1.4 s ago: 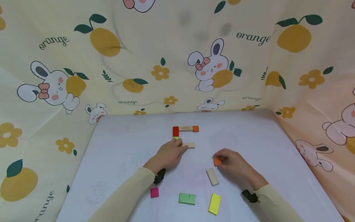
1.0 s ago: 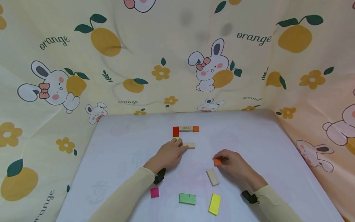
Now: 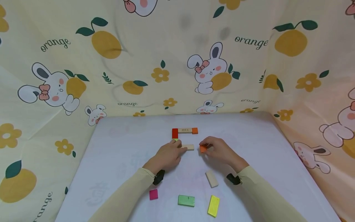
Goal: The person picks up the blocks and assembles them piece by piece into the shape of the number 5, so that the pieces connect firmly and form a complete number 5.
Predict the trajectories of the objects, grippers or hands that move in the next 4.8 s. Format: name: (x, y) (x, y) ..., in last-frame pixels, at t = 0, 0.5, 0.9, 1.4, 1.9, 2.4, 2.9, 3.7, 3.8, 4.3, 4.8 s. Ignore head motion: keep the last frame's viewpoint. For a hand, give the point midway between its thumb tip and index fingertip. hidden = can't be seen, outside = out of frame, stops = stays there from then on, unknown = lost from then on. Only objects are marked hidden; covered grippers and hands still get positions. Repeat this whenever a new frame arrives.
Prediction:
right hand: (204, 149) (201, 146) (199, 147) (198, 147) (197, 148) (197, 148) (199, 143) (217, 156) (218, 160) (217, 176) (213, 179)

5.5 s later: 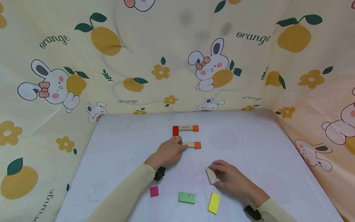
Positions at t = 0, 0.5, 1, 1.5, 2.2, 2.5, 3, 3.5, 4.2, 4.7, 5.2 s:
plain wooden rectangular block: (211, 176) (208, 168) (203, 161) (201, 156) stops
right hand: (214, 176) (211, 168) (207, 160) (204, 156) (202, 155) (202, 155) (202, 155) (204, 149) stops

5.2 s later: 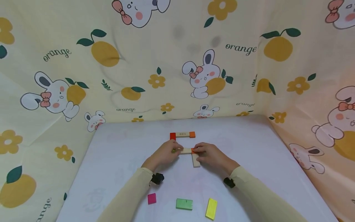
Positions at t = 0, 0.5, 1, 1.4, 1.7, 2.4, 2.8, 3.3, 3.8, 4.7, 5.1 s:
green rectangular block: (184, 204) (184, 204) (185, 204) (185, 204) (185, 204) (193, 177) (193, 172) stops
left hand: (185, 151) (192, 178) (194, 205) (193, 207) (192, 208) (199, 177) (199, 173) stops

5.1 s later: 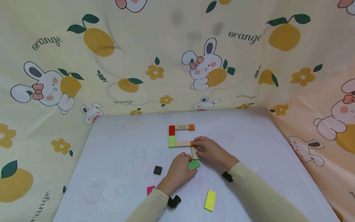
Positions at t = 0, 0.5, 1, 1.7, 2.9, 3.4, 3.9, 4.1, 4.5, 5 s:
yellow rectangular block: (210, 200) (210, 200) (210, 200) (210, 198) (181, 174) (179, 171) stops
left hand: (197, 166) (203, 171) (215, 195) (215, 193) (188, 174) (186, 171) stops
right hand: (197, 148) (198, 146) (205, 164) (203, 168) stops

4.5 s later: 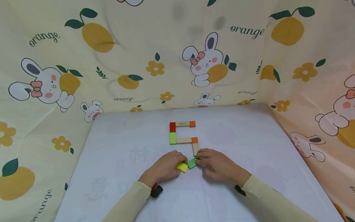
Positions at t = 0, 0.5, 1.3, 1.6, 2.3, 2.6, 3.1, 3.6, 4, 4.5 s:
black square block: (159, 167) (159, 167) (159, 167) (159, 167) (162, 163) (167, 158) (170, 159) stops
left hand: (186, 167) (187, 166) (166, 164) (166, 169) (168, 165) (173, 160) (176, 161) (176, 162) (176, 161) (170, 158)
right hand: (203, 166) (202, 166) (195, 172) stops

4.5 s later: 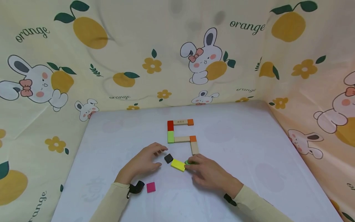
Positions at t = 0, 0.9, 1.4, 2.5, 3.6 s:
pink square block: (151, 187) (151, 186) (150, 163) (164, 151) (164, 153)
left hand: (168, 157) (158, 187) (156, 164) (169, 153) (172, 158)

